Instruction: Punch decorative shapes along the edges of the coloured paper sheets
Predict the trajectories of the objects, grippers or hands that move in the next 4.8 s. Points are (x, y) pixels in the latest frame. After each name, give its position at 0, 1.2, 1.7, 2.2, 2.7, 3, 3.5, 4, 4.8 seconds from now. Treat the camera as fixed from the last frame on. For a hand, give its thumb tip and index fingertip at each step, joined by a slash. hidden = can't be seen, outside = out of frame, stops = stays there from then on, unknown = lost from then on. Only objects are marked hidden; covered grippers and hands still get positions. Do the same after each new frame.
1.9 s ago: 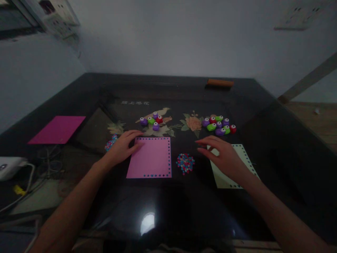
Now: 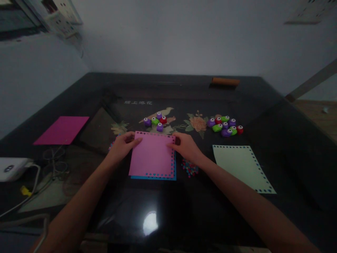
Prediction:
light pink paper sheet with punched edges: (153, 154) (175, 146) (196, 140) (200, 143) (202, 145) (202, 145) (203, 144) stops
left hand: (144, 139)/(142, 138) (161, 152)/(162, 153) (179, 149)/(175, 158) (184, 149)/(180, 158) (185, 153)/(182, 162) (185, 153)/(182, 162) (185, 153)/(184, 160) (175, 142)/(176, 146) (144, 121)/(142, 118)
right hand: (169, 144)/(171, 144) (192, 137)/(191, 135) (212, 149)/(209, 148) (214, 153)/(208, 151) (209, 157)/(208, 159) (209, 157)/(208, 158) (209, 156)/(206, 154) (211, 155)/(207, 151) (212, 155)/(208, 150)

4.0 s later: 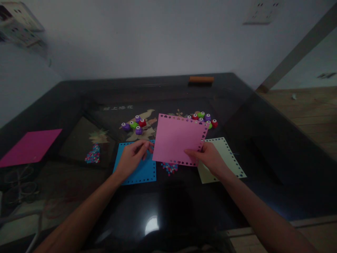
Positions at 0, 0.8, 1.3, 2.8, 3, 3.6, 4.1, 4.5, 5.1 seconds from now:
light pink paper sheet with punched edges: (179, 140) (180, 139) (180, 139) (187, 132) (189, 129) (187, 133) (186, 135) (183, 138) (182, 140)
small purple craft punch: (126, 126) (126, 126) (125, 127) (165, 160) (163, 158) (163, 160) (162, 158) stops
left hand: (150, 143)/(153, 147) (122, 126)/(121, 124) (129, 127)/(125, 126) (165, 159)/(167, 152) (166, 160)/(166, 153) (166, 163)/(165, 155) (165, 161)/(164, 156) (163, 159)/(162, 154) (163, 158)/(160, 160)
right hand: (185, 151)/(184, 147) (186, 151)/(184, 147) (186, 150)/(185, 147) (189, 146)/(188, 142) (189, 147)/(190, 148) (188, 149)/(189, 152) (186, 152)/(185, 153) (184, 153)/(182, 153) (182, 155)/(181, 155)

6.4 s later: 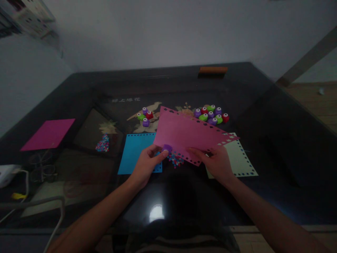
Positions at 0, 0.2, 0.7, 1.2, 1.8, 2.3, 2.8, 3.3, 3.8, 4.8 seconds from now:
light pink paper sheet with punched edges: (190, 134) (190, 134) (189, 134) (190, 134) (189, 135) (189, 135) (188, 135) (192, 134) (199, 138) (209, 131)
small purple craft punch: (167, 150) (167, 150) (166, 150) (166, 150) (166, 151) (165, 151) (167, 151) (167, 153) (175, 158) (171, 161)
left hand: (168, 151)/(168, 149) (169, 151)/(168, 150) (168, 152)/(168, 151) (168, 152)/(168, 150) (167, 152)/(167, 151) (167, 152)/(167, 149) (168, 151)/(168, 150) (169, 153)/(170, 151) (177, 161)/(174, 160) (170, 167)/(175, 156)
right hand: (190, 148)/(187, 148) (189, 149)/(187, 148) (189, 149)/(187, 148) (190, 149)/(187, 149) (189, 150)/(187, 149) (189, 150)/(187, 149) (190, 150)/(187, 149) (192, 151)/(192, 154) (197, 155)/(196, 156) (205, 149)/(205, 152)

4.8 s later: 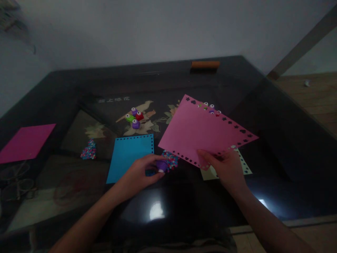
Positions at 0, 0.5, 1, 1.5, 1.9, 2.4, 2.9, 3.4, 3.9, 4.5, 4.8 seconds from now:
light pink paper sheet with punched edges: (202, 132) (202, 132) (203, 129) (206, 133) (233, 140) (229, 149) (234, 150) (236, 148) (232, 150) (222, 153) (221, 153)
small purple craft punch: (163, 167) (157, 165) (157, 161) (158, 156) (157, 151) (186, 124) (192, 121) (195, 120) stops
left hand: (163, 172)/(167, 160) (153, 173)/(166, 158) (156, 167)/(164, 155) (157, 154)/(163, 148) (162, 157)/(164, 147) (190, 130)/(189, 123) (193, 124)/(194, 120) (195, 124)/(196, 119) (191, 136)/(196, 133) (197, 163)/(202, 152) (201, 169)/(202, 152)
right hand: (198, 151)/(198, 154) (199, 152)/(200, 158) (206, 145)/(202, 147) (216, 139)/(212, 136) (244, 144)/(242, 140) (243, 150)/(240, 144) (250, 148)/(244, 142) (251, 147)/(247, 141) (247, 147)/(245, 141) (235, 149)/(236, 141) (232, 149)/(233, 142)

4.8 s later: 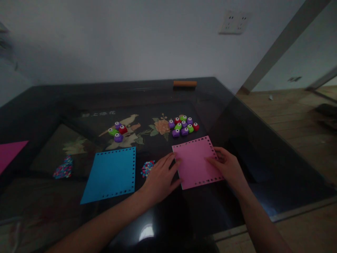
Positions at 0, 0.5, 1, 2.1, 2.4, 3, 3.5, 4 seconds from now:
left hand: (181, 179)/(182, 161) (180, 180)/(181, 162) (180, 180)/(181, 162) (177, 171)/(178, 157) (126, 154)/(133, 148) (105, 164)/(106, 151) (108, 170)/(108, 150) (106, 171)/(105, 155)
right hand: (206, 157)/(208, 151) (205, 157)/(207, 150) (207, 156)/(210, 145) (209, 155)/(207, 153) (214, 152)/(214, 150) (146, 154)/(144, 148) (131, 162)/(131, 147) (131, 157)/(128, 150)

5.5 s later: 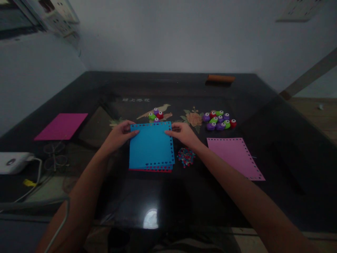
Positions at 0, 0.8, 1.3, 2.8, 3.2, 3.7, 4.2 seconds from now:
blue paper sheet with punched edges: (152, 144) (162, 130) (162, 128) (164, 127) (163, 125) (126, 103) (123, 102)
left hand: (140, 131)/(137, 128) (158, 145)/(158, 138) (159, 148)/(159, 145) (160, 148)/(159, 150) (158, 145)/(156, 149) (139, 126)/(141, 132) (139, 124)/(141, 128)
right hand: (165, 133)/(167, 133) (178, 120)/(181, 122) (179, 118)/(181, 120) (179, 117)/(184, 120) (184, 108)/(184, 112) (172, 117)/(172, 120) (156, 126)/(161, 122)

